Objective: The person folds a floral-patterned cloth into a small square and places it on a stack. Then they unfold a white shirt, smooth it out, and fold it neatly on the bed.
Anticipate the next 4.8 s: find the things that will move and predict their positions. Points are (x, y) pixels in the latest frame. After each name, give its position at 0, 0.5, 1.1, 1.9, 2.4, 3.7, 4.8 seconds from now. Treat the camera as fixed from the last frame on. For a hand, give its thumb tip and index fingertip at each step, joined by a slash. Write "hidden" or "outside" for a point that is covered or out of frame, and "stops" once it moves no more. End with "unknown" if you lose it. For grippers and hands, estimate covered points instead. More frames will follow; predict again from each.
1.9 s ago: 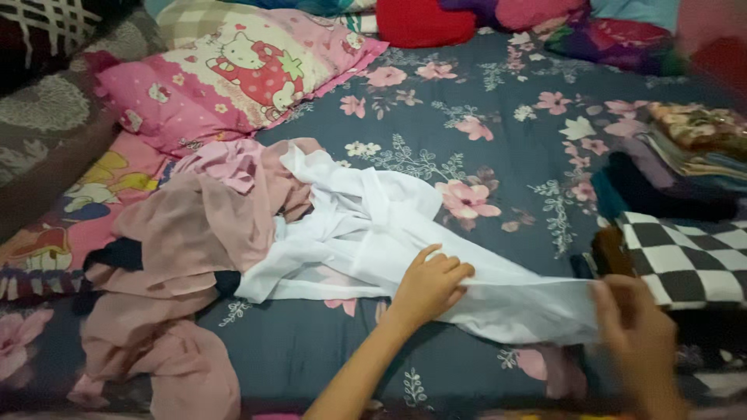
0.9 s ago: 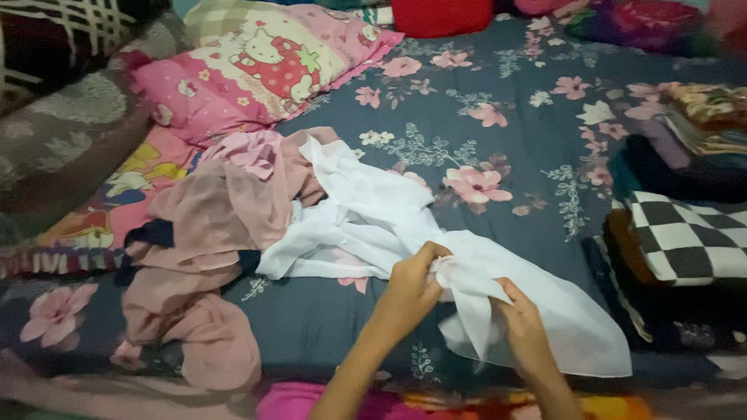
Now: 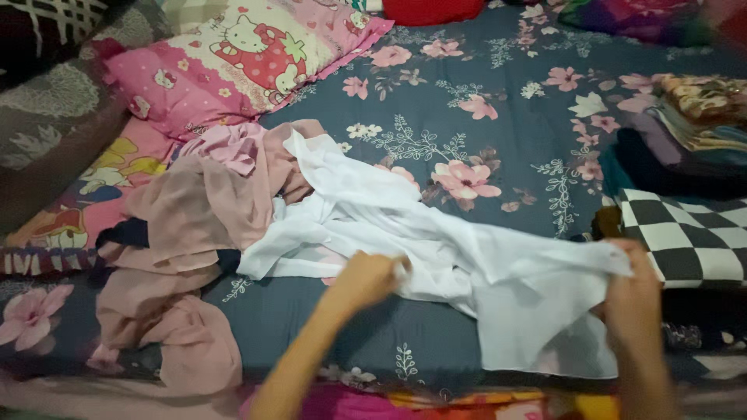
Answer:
sheer white cloth: (420, 245) (456, 224) (426, 209) (431, 219) (404, 201) (400, 216) (382, 231)
left hand: (405, 281)/(409, 269) (330, 165)/(332, 157) (161, 153)/(155, 138) (137, 159)/(137, 151) (294, 124)/(271, 85) (214, 272)/(189, 257) (379, 336)/(387, 323)
right hand: (602, 258)/(589, 256) (699, 201)/(661, 209) (661, 145)/(627, 128) (577, 197)/(601, 160) (502, 130)/(524, 86) (577, 271)/(562, 277) (495, 379)/(504, 392)

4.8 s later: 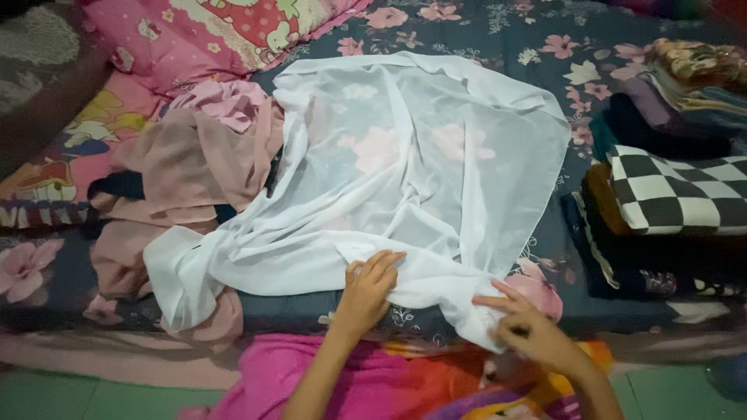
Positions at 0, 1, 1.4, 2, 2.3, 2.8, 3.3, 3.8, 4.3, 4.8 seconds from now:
sheer white cloth: (391, 192) (396, 197) (401, 192) (393, 190) (395, 187) (397, 183) (391, 179) (376, 185) (368, 191) (368, 195)
left hand: (387, 293)/(395, 279) (432, 298)/(435, 286) (370, 308)/(362, 276) (471, 273)/(469, 265) (456, 194)/(455, 188) (429, 191)/(430, 191) (442, 188)/(445, 191) (462, 232)/(463, 227) (459, 261)/(458, 241) (458, 258)/(454, 250)
right hand: (495, 334)/(503, 345) (507, 336)/(533, 340) (476, 315)/(489, 307) (506, 282)/(511, 271) (540, 185)/(539, 186) (540, 129)/(546, 109) (504, 128)/(509, 136) (472, 226)/(466, 223) (476, 268)/(475, 248) (471, 264)/(464, 256)

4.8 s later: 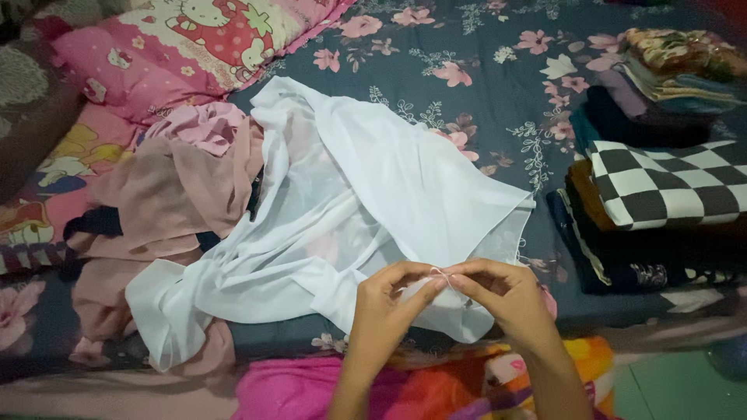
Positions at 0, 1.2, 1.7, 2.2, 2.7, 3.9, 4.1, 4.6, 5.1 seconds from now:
left hand: (440, 282)/(436, 273) (432, 286)/(420, 284) (406, 289)/(408, 280) (398, 288)/(402, 279) (350, 257)/(352, 248) (145, 217)/(145, 215) (137, 208)/(135, 206) (330, 240)/(330, 229) (416, 288)/(417, 273)
right hand: (456, 283)/(448, 274) (444, 285)/(436, 283) (419, 291)/(418, 288) (413, 293)/(414, 289) (394, 300)/(405, 274) (558, 291)/(567, 283) (564, 263)/(575, 264) (471, 261)/(483, 225) (434, 295)/(431, 285)

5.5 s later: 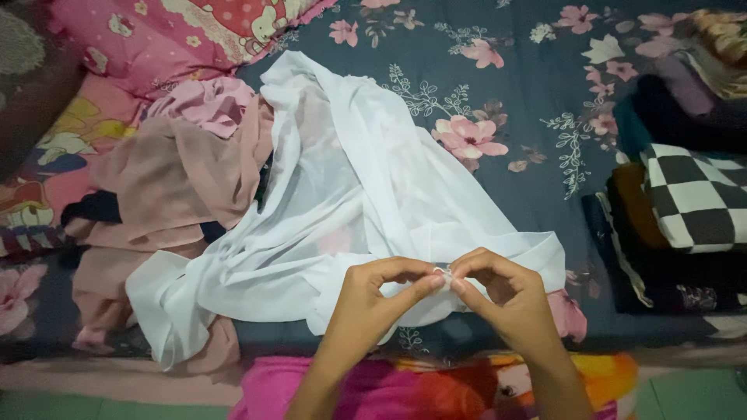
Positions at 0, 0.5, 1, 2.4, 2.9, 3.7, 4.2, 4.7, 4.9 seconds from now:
sheer white cloth: (350, 216) (350, 209) (356, 218) (388, 217) (404, 243) (425, 256) (411, 266) (383, 253) (383, 251)
left hand: (435, 283)/(438, 272) (429, 270)/(430, 260) (458, 301)/(456, 292) (235, 220)/(223, 212) (312, 242)/(311, 219) (342, 256)/(342, 242) (201, 292)/(200, 265) (197, 322)/(201, 313) (257, 338)/(256, 325)
right hand: (455, 286)/(452, 278) (443, 277)/(444, 270) (501, 287)/(503, 276) outside (600, 189)/(610, 177) (557, 253)/(569, 257) (551, 281)/(556, 255) (441, 242)/(459, 230) (357, 255)/(376, 220)

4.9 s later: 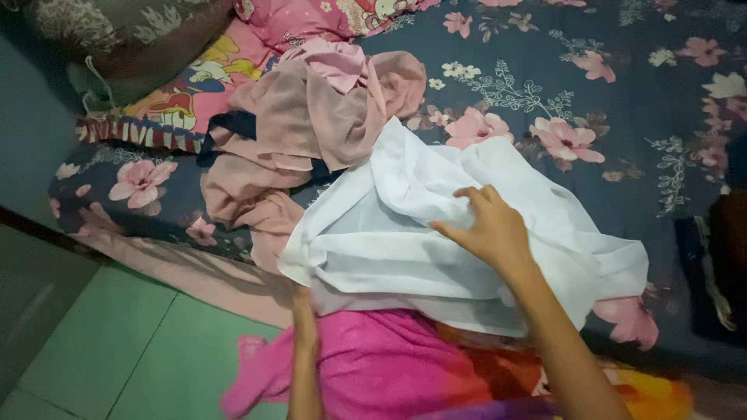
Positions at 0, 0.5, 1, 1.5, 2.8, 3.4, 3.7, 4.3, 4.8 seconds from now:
sheer white cloth: (449, 233) (462, 227) (454, 231) (459, 226) (473, 227) (476, 231) (477, 234) (480, 247) (459, 246)
left hand: (315, 283)/(314, 273) (319, 307)/(316, 297) (264, 295)/(268, 286) (319, 289)/(324, 280) (450, 269)/(441, 264) (463, 270)/(452, 269) (466, 271)/(453, 270) (334, 242)/(330, 230) (277, 169)/(274, 169)
right hand: (435, 225)/(458, 200) (425, 263)/(432, 257) (429, 198)/(434, 203) (484, 186)/(497, 179) (467, 263)/(461, 263) (475, 274)/(467, 267) (472, 280)/(467, 270) (657, 235)/(649, 229) (657, 225)/(649, 224)

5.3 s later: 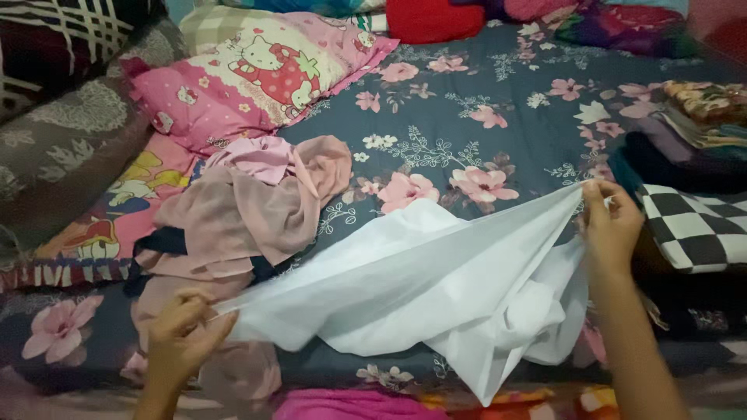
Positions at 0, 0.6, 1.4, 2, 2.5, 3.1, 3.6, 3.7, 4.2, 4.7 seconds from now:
sheer white cloth: (438, 286) (420, 290) (429, 289) (417, 291) (426, 284) (423, 282) (419, 278) (421, 284) (404, 244) (390, 226)
left hand: (229, 322)/(209, 322) (442, 273)/(428, 234) (329, 243)/(333, 242) (445, 289)/(444, 280) (464, 299)/(461, 291) (466, 308)/(466, 295) (464, 314)/(461, 295) (433, 313)/(434, 278) (100, 200)/(87, 198) (26, 244)/(9, 239)
right hand: (587, 183)/(584, 185) (461, 250)/(455, 245) (546, 231)/(544, 237) (476, 272)/(471, 268) (478, 301)/(474, 293) (482, 309)/(478, 295) (489, 299)/(484, 288) (516, 253)/(513, 247) (647, 123)/(657, 108) (673, 135)/(691, 121)

